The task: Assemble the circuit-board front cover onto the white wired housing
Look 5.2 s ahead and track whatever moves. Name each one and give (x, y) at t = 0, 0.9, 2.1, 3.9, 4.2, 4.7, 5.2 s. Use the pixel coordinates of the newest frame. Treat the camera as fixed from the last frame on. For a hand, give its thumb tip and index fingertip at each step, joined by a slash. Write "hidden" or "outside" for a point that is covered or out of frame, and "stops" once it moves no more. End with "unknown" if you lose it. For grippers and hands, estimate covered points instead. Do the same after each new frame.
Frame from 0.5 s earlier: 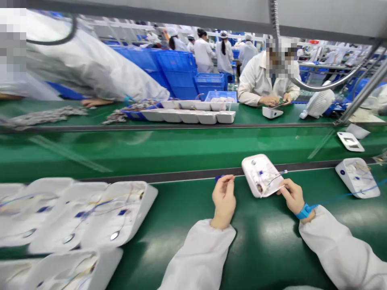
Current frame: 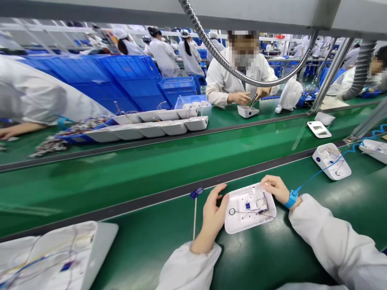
white wired housing: (250, 208) (254, 217) (255, 217) (253, 224) stops
white front cover with display and circuit board: (319, 129) (319, 129) (319, 129) (241, 281) (205, 262) (199, 253) (199, 243)
left hand: (226, 194)/(226, 186) (238, 201)/(241, 202) (239, 201)/(242, 202) (233, 281)/(245, 236) (173, 242)/(213, 194) (212, 230)/(228, 201) (202, 229)/(230, 201)
right hand: (262, 186)/(260, 188) (261, 175)/(260, 177) (261, 177)/(260, 178) (278, 236)/(271, 255) (286, 214)/(285, 221) (260, 211)/(255, 211) (241, 228)/(246, 225)

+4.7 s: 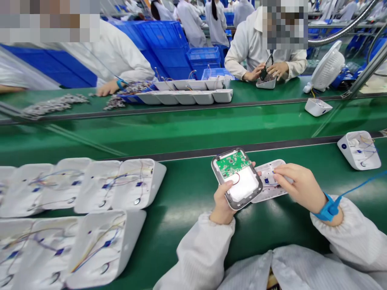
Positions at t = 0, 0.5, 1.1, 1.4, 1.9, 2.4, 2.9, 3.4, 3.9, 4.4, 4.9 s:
white front cover with display and circuit board: (237, 178) (237, 175) (242, 179) (242, 180) (242, 181) (242, 180) (244, 181) (249, 184) (250, 184) (242, 180) (238, 180)
left hand: (234, 180)/(248, 164) (226, 178)/(249, 164) (234, 187)/(257, 170) (236, 188)/(257, 171) (250, 196)/(250, 174) (251, 195)/(251, 173) (249, 194)/(255, 178) (249, 198)/(256, 178) (249, 194)/(257, 178) (248, 187)/(254, 170) (249, 194)/(251, 173)
right hand: (276, 176)/(271, 176) (259, 184)/(262, 184) (263, 168)/(266, 173) (264, 170)/(268, 175) (253, 177)/(257, 183) (254, 174)/(257, 178) (255, 174)/(258, 175) (256, 185)/(251, 157) (256, 180)/(253, 152) (293, 193)/(291, 187) (279, 190)/(273, 192)

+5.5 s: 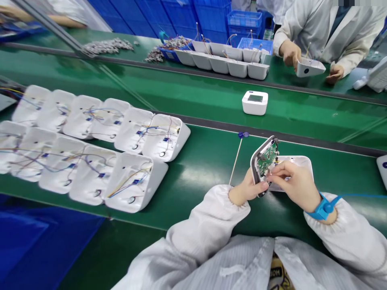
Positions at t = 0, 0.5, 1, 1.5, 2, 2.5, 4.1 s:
white front cover with display and circuit board: (265, 164) (266, 166) (266, 166) (265, 165) (265, 165) hidden (291, 195)
right hand: (267, 176)/(270, 175) (268, 173)/(268, 178) (270, 174)/(267, 172) (271, 173)/(269, 175) (268, 173)/(268, 177) (268, 172)/(270, 171) (284, 161)/(280, 148)

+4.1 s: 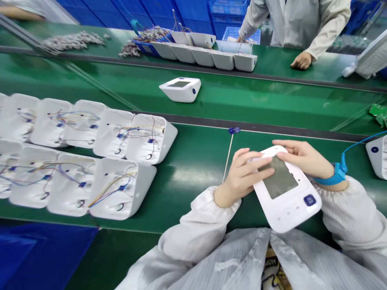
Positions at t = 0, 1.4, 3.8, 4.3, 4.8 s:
white front cover with display and circuit board: (284, 187) (263, 165) hidden (260, 160) (261, 160)
left hand: (262, 171)/(274, 169) (264, 204)/(262, 151) unknown
right hand: (276, 154)/(272, 140) (269, 161)/(273, 156) (268, 160)/(269, 166) (268, 160)/(270, 165) (267, 173)/(271, 163)

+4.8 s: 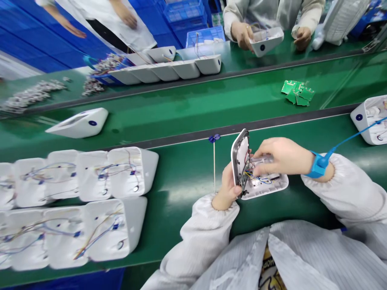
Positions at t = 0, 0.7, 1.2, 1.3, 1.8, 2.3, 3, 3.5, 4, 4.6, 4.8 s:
white wired housing: (266, 177) (266, 177) (266, 177) (266, 177) (267, 179) (269, 175) (269, 174) (254, 157) (256, 168) (270, 169) (271, 168)
white front cover with display and circuit board: (241, 162) (244, 162) (245, 163) (245, 163) (253, 163) (269, 172) (268, 171) (254, 154) (256, 167) (270, 167) (271, 167)
left hand: (238, 191)/(245, 158) (245, 193)/(247, 152) (244, 195)/(245, 152) (243, 195)/(245, 152) (256, 196)/(250, 157) (265, 196)/(265, 161) (272, 195)/(266, 156) (271, 171)/(241, 150) (244, 137)/(234, 126) (255, 148)/(254, 147) (254, 147)/(254, 147)
right hand: (251, 173)/(255, 161) (256, 174)/(256, 176) (257, 173)/(253, 175) (257, 176)/(255, 176) (260, 159)/(262, 163) (267, 151)/(267, 151) (256, 129)/(252, 122) (262, 159)/(259, 141) (266, 164)/(258, 146) (263, 140)/(268, 145) (264, 141)/(269, 145)

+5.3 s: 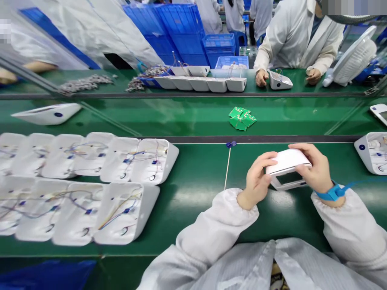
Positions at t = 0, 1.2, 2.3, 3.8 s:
white wired housing: (288, 164) (276, 178) (275, 172) (277, 174)
white front cover with display and circuit board: (288, 179) (277, 193) (277, 188) hidden
left hand: (268, 174)/(276, 162) (286, 199)/(284, 162) (280, 189)/(279, 149) (289, 191)/(285, 159)
right hand: (292, 164)/(291, 148) (269, 200)/(273, 163) (274, 189)/(275, 155) (274, 194)/(279, 159)

